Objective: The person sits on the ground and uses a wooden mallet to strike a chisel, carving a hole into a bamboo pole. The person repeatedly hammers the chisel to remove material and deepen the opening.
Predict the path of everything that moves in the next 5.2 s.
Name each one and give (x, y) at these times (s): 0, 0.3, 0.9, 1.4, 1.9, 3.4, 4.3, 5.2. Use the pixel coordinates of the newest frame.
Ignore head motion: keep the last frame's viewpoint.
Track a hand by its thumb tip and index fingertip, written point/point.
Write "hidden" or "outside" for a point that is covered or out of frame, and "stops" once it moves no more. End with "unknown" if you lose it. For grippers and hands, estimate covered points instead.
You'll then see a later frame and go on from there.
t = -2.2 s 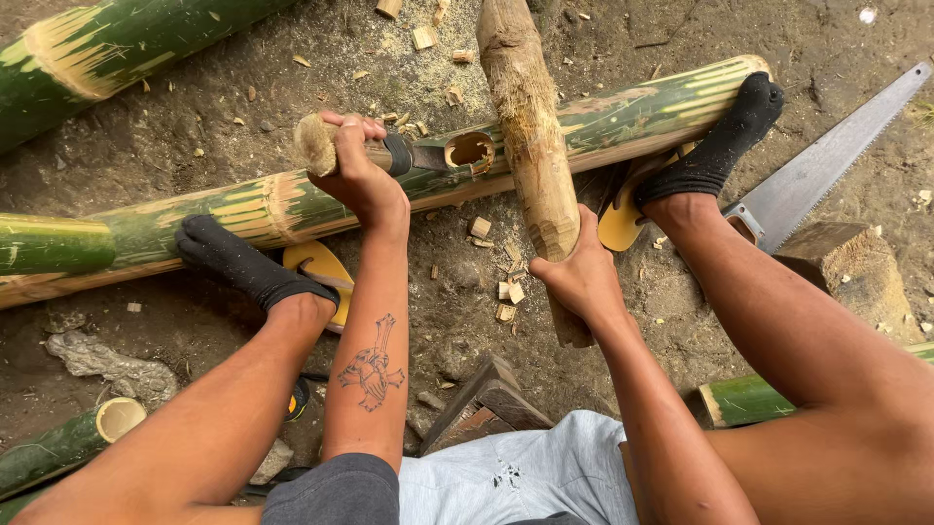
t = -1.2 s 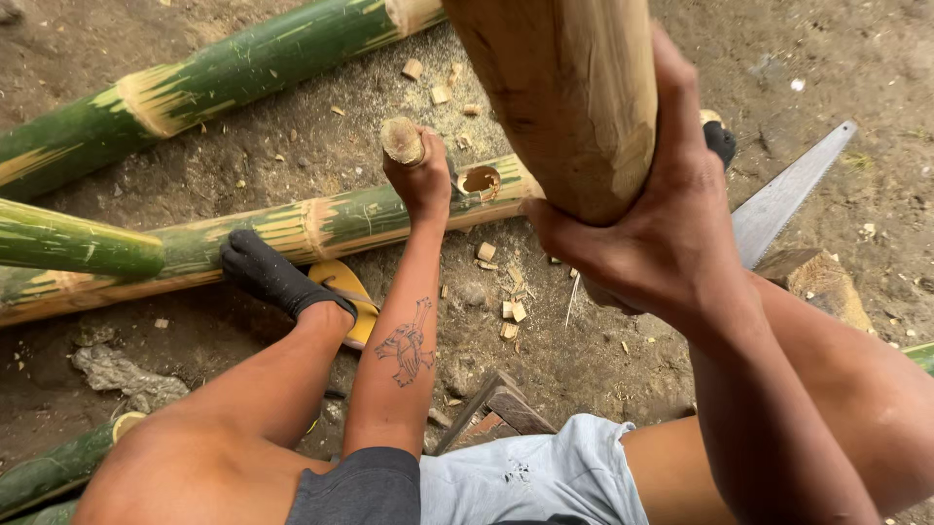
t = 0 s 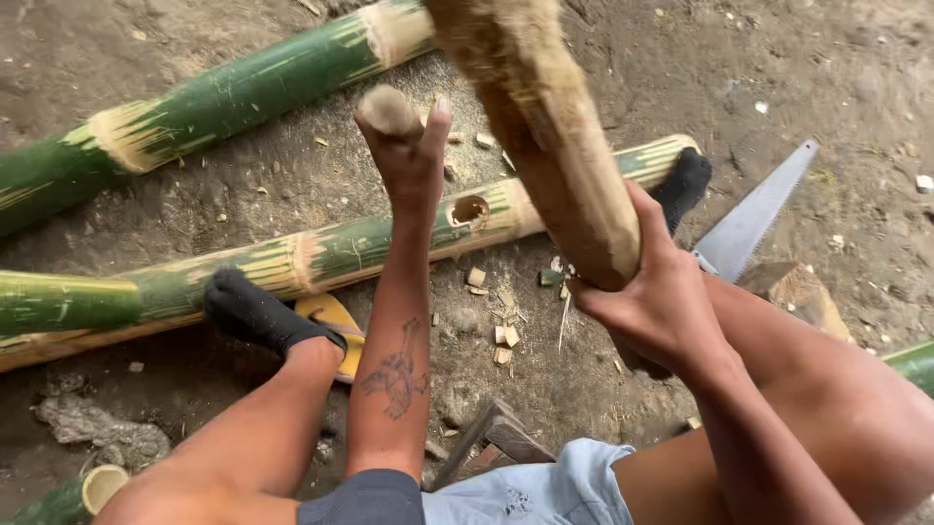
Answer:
left hand: (437, 93)/(389, 80) (469, 91)/(443, 74) (460, 97)/(443, 81) (457, 119)/(462, 130) (461, 157)/(459, 158) (448, 77)/(413, 77) (432, 133)/(423, 130) (456, 131)/(444, 132)
right hand: (580, 270)/(624, 157) (576, 251)/(617, 162) (563, 247)/(601, 143) (565, 264)/(575, 155) (526, 221)/(625, 78) (557, 271)/(597, 172) (562, 253)/(609, 135) (545, 270)/(545, 163)

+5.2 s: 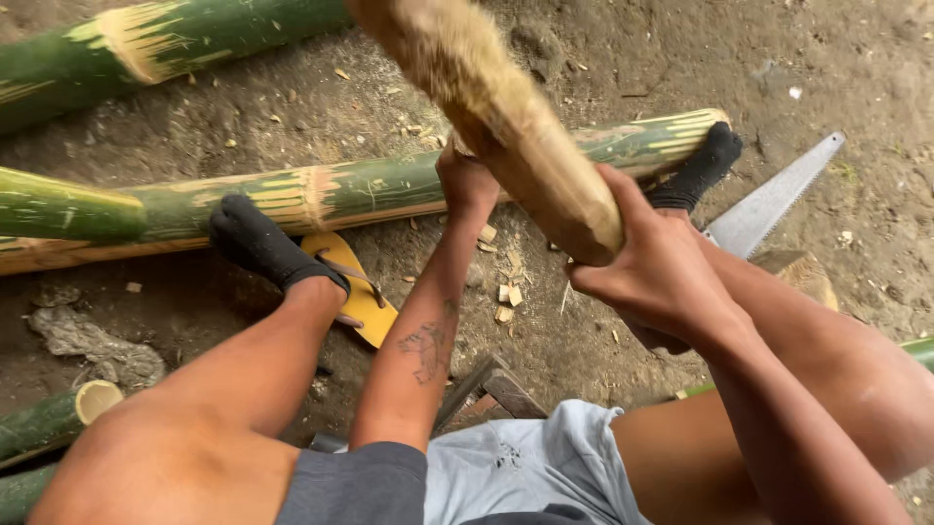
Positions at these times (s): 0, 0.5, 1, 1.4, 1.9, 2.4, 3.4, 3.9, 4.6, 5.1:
left hand: (498, 127)/(484, 126) (540, 170)/(530, 147) (565, 113)/(535, 72) (538, 100)/(547, 101) (533, 95)/(540, 98) (550, 95)/(550, 99) (534, 154)/(533, 153) (516, 62)/(496, 55) (634, 125)/(621, 119) (641, 126)/(617, 117)
right hand: (588, 268)/(600, 164) (582, 286)/(622, 208) (579, 266)/(595, 242) (572, 263)/(590, 236) (587, 261)/(607, 233) (633, 266)/(654, 213) (607, 283)/(649, 205) (625, 273)/(669, 211) (637, 245)/(673, 203) (629, 249)/(675, 191)

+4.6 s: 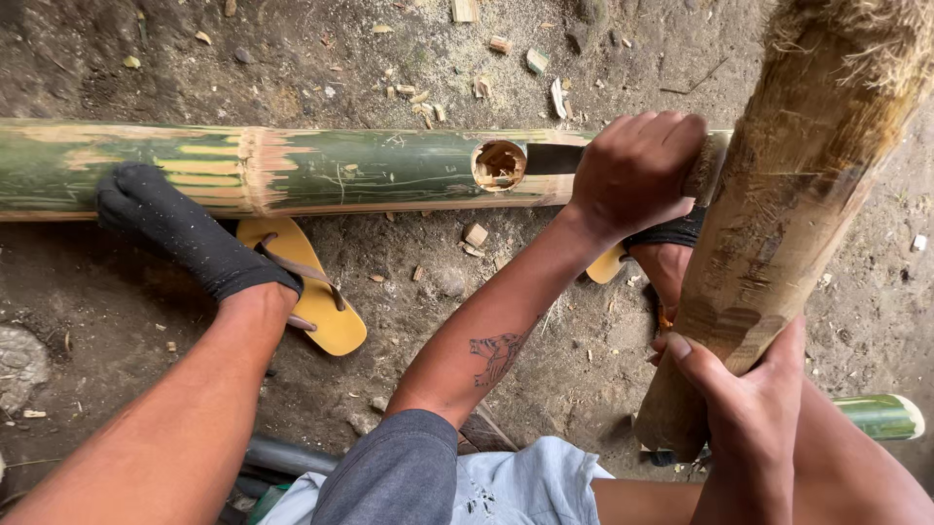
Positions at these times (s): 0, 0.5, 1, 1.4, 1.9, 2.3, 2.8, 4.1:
left hand: (703, 140)/(692, 130) (712, 145)/(691, 128) (696, 75)/(669, 47) (705, 99)/(672, 84) (684, 81)/(657, 79) (681, 110)/(651, 82) (672, 89)/(637, 72) (463, 68)/(457, 26)
right hand: (680, 337)/(735, 281) (671, 345)/(747, 273) (679, 349)/(756, 280) (680, 352)/(753, 286) (677, 338)/(763, 269) (698, 298)/(738, 256) (651, 231)/(676, 200) (551, 295)/(589, 249)

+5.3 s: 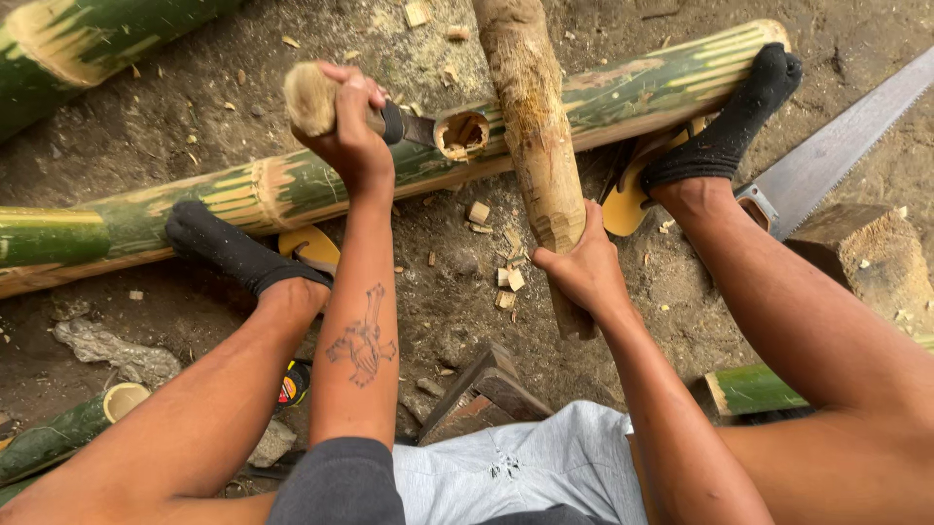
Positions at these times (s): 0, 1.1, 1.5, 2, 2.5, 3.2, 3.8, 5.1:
left hand: (351, 75)/(348, 77) (385, 78)/(373, 82) (397, 78)/(388, 60) (399, 72)/(397, 50) (341, 90)/(334, 91) (346, 84)/(344, 87) (355, 85)/(346, 83) (390, 79)/(381, 70)
right hand: (540, 252)/(577, 201) (535, 227)/(508, 76) (503, 206)/(512, 38) (512, 205)/(591, 44) (660, 269)/(741, 71) (565, 160)/(568, 15) (573, 169)/(595, 11) (580, 176)/outside

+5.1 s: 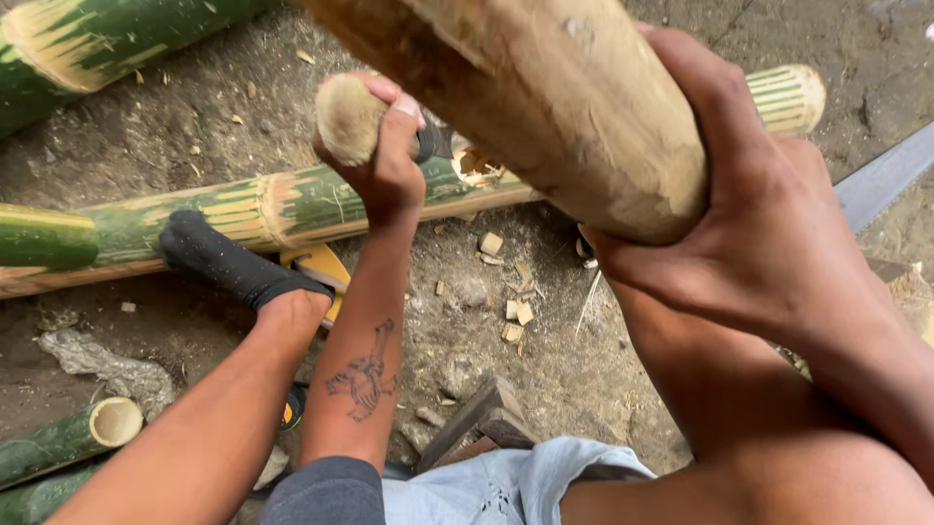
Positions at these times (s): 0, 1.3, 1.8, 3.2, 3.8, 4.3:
left hand: (404, 111)/(396, 102) (442, 104)/(433, 107) (433, 98)/(436, 94) (393, 169)/(379, 160) (365, 39)/(373, 40) (625, 70)/(597, 42)
right hand: (606, 248)/(658, 41) (596, 270)/(612, 47) (614, 257)/(658, 72) (606, 219)/(647, 66) (607, 219)/(658, 74) (615, 207)/(685, 67)

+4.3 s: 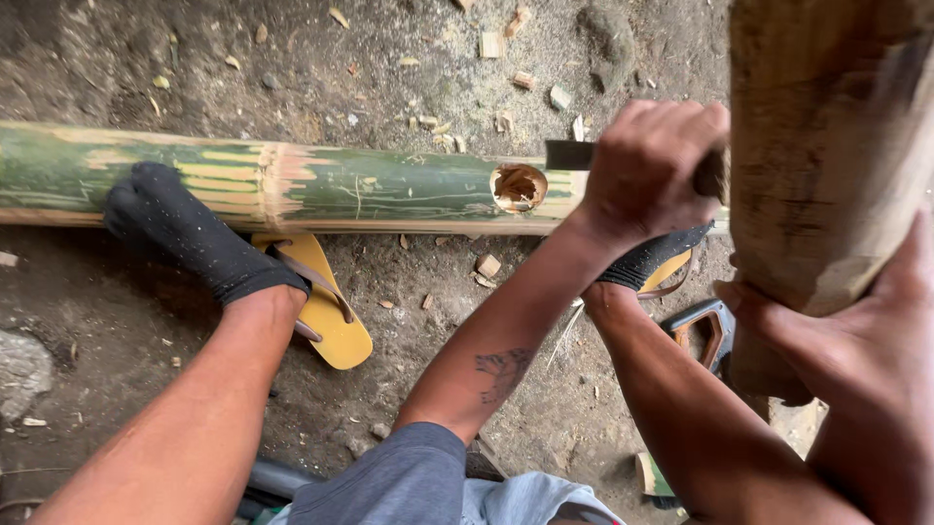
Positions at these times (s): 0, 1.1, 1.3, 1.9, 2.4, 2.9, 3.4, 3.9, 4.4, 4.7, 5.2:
left hand: (728, 149)/(720, 114) (734, 155)/(709, 123) (725, 146)/(696, 113) (718, 105)/(686, 82) (687, 97)/(652, 79) (673, 91)/(634, 77) (683, 219)/(697, 203) (718, 151)/(701, 129) (678, 95)/(654, 86) (658, 78)/(640, 72) (668, 78)/(628, 66)
right hand: (735, 291)/(841, 182) (777, 320)/(792, 291) (770, 313)/(794, 279) (749, 284)/(795, 224) (728, 301)/(796, 218) (730, 307)/(818, 209) (747, 306)/(862, 239) (788, 335)/(838, 302) (744, 295)/(846, 219) (747, 287)/(835, 209) (709, 279)/(790, 175)

